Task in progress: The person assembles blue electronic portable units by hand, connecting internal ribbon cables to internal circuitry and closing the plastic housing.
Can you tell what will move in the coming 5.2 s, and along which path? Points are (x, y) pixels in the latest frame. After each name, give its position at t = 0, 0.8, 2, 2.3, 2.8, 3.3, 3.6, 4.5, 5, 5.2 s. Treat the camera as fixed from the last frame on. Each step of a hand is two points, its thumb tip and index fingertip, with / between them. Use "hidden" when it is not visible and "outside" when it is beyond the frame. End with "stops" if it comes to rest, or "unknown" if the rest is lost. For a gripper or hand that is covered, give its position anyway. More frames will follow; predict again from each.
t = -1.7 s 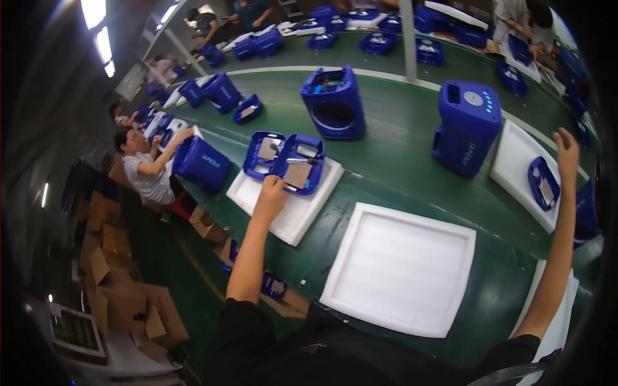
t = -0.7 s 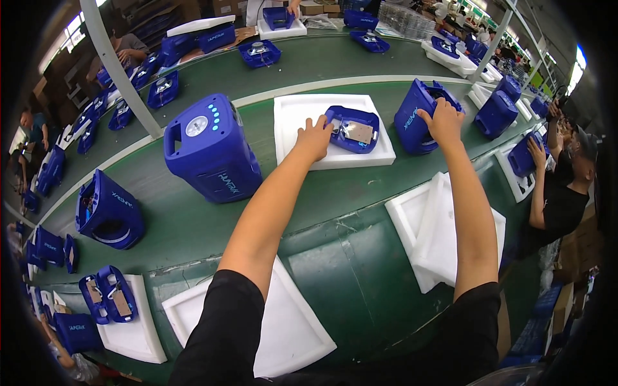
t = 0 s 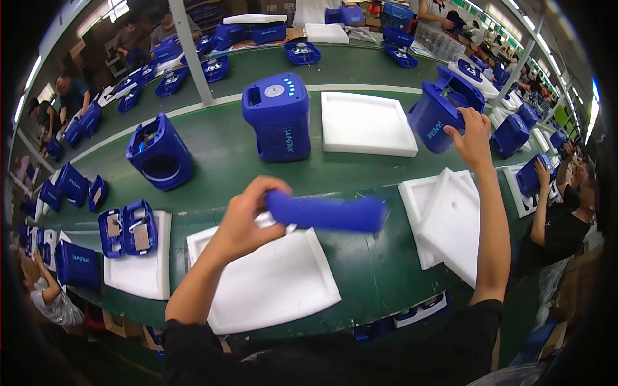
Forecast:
blue top cover with buttons: (326, 212) (221, 382) (214, 350) (209, 336) (206, 338) (204, 340) (208, 351) (191, 356) (190, 363) (193, 361)
blue speaker housing: (445, 110) (225, 266) (239, 250) stops
left hand: (288, 223)/(285, 190) (219, 366)/(212, 352) (217, 346)/(206, 334) (210, 328)/(207, 314) (212, 350)/(206, 319) (207, 349)/(204, 322) (203, 345)/(198, 327) (198, 356)/(189, 348) (202, 357)/(192, 351) (207, 355)/(196, 350)
right hand: (450, 127)/(461, 110) (264, 300)/(243, 276) (239, 336)/(230, 326) (234, 322)/(234, 307) (230, 323)/(232, 304) (230, 322)/(233, 310) (226, 312)/(226, 323) (201, 337)/(193, 331) (209, 328)/(207, 323) (219, 322)/(215, 317)

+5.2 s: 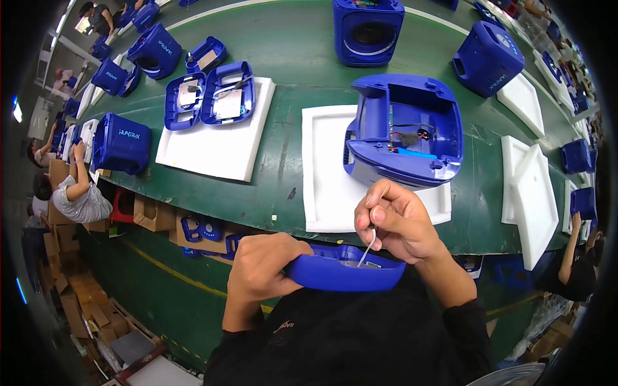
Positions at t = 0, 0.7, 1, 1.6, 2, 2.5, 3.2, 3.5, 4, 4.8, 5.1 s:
blue top cover with buttons: (345, 269) (345, 273) (347, 271) (317, 249) (313, 243) (308, 241) (302, 242) stops
left hand: (314, 259)/(308, 252) (323, 248)/(318, 241) (326, 248)/(319, 239) (313, 212)/(308, 207) (316, 194)/(308, 201) (309, 192)/(303, 198) (301, 191)/(295, 198) stops
right hand: (376, 212)/(368, 205) (441, 223)/(433, 221) (443, 223)/(435, 220) (482, 170)/(478, 160) (459, 136)/(454, 132) (429, 111)/(425, 113) (430, 110)/(426, 109) (432, 110)/(427, 109) (439, 113)/(435, 112) (452, 130)/(449, 122) (443, 130)/(441, 124)

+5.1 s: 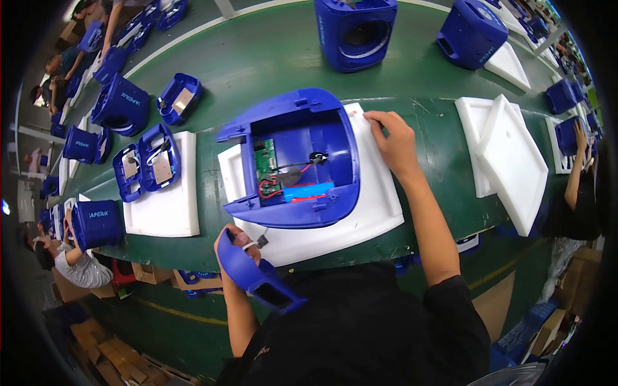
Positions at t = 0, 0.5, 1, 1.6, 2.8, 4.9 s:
blue top cover with buttons: (256, 274) (256, 270) (258, 272) (266, 272) (319, 310) (254, 290)
left hand: (240, 232)/(237, 240) (239, 231)/(239, 240) (242, 231)/(241, 238) (247, 236)/(243, 243) (304, 305)/(293, 309) (232, 269)/(221, 270)
right hand: (373, 120)/(369, 113) (381, 117)/(379, 110) (389, 130)/(382, 118) (385, 130)/(383, 125) (318, 289)/(325, 287) unknown

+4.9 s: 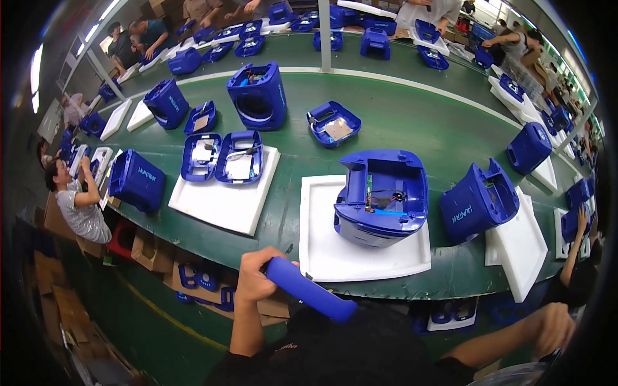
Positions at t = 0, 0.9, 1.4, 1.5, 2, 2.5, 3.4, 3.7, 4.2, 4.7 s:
blue top cover with buttons: (309, 289) (318, 302) (316, 311) (319, 311) (313, 303) (314, 310) (309, 305) (341, 298) (382, 250) (379, 248)
left hand: (297, 266)/(285, 264) (315, 288)/(304, 292) (311, 287)/(299, 288) (312, 287)/(299, 289) (306, 284)/(294, 287) (303, 281)/(292, 286) (294, 280)/(282, 284) (318, 272)/(310, 266) (351, 242)/(345, 219) (355, 240)/(344, 215)

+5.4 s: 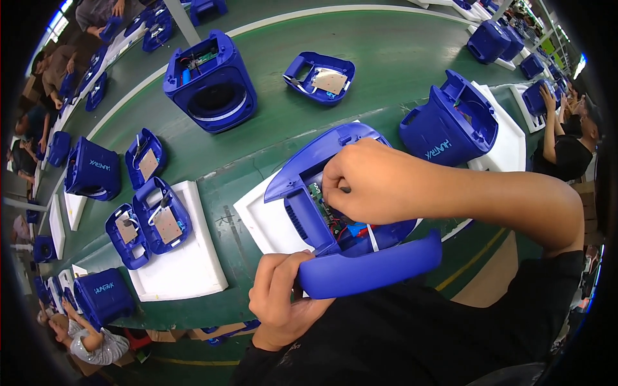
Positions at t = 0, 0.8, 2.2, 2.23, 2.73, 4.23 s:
blue top cover with buttons: (370, 267) (365, 261) (361, 259) (362, 260) (354, 247) (323, 208)
blue speaker housing: (337, 193) (337, 193) (337, 193) (337, 193) (337, 193) (324, 213)
left hand: (332, 267)/(308, 255) (334, 268)/(308, 256) (328, 269)/(307, 258) (329, 269)/(308, 258) (317, 273)/(275, 233) (257, 188)/(258, 175)
right hand: (339, 195)/(344, 199) (341, 192)/(346, 197) (332, 196)/(348, 199) (333, 197)/(348, 199) (421, 254)/(415, 192) (374, 173)/(360, 138)

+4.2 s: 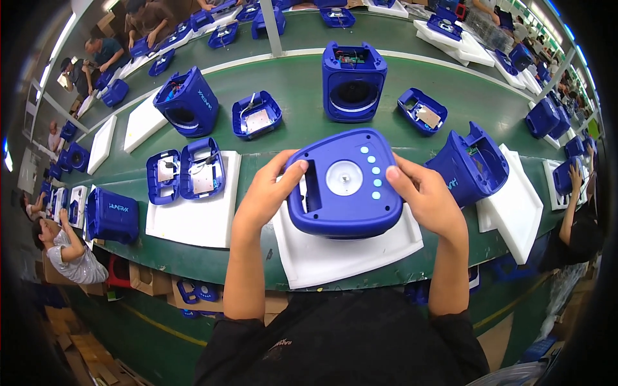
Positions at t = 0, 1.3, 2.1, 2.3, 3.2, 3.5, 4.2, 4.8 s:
blue top cover with buttons: (344, 180) (283, 185) (256, 55) (256, 67) (283, 53) stops
blue speaker housing: (344, 198) (289, 167) (273, 71) (267, 84) (289, 78) stops
blue top cover with buttons: (422, 111) (422, 111) (422, 111) (422, 111) (441, 112) (449, 110) (310, 139) (301, 242)
blue speaker housing: (353, 82) (353, 82) (353, 82) (353, 82) (353, 82) (353, 82) (353, 82) (394, 82)
blue top cover with buttons: (257, 116) (257, 116) (209, 194) (176, 242) (171, 227) (167, 232) stops
left hand: (301, 162)/(304, 158) (218, 188)/(229, 168) (198, 239)/(193, 234) (174, 279)/(166, 274) (173, 240)/(176, 232) (276, 215)/(281, 210) (316, 176)/(304, 131) (282, 236)/(275, 215)
right hand: (389, 173)/(389, 154) (339, 170)/(347, 133) (282, 29)/(288, 40) (273, 38)/(281, 48) (440, 126)/(437, 129) (454, 131)/(458, 126) (361, 116)/(362, 105) (397, 64)/(416, 58)

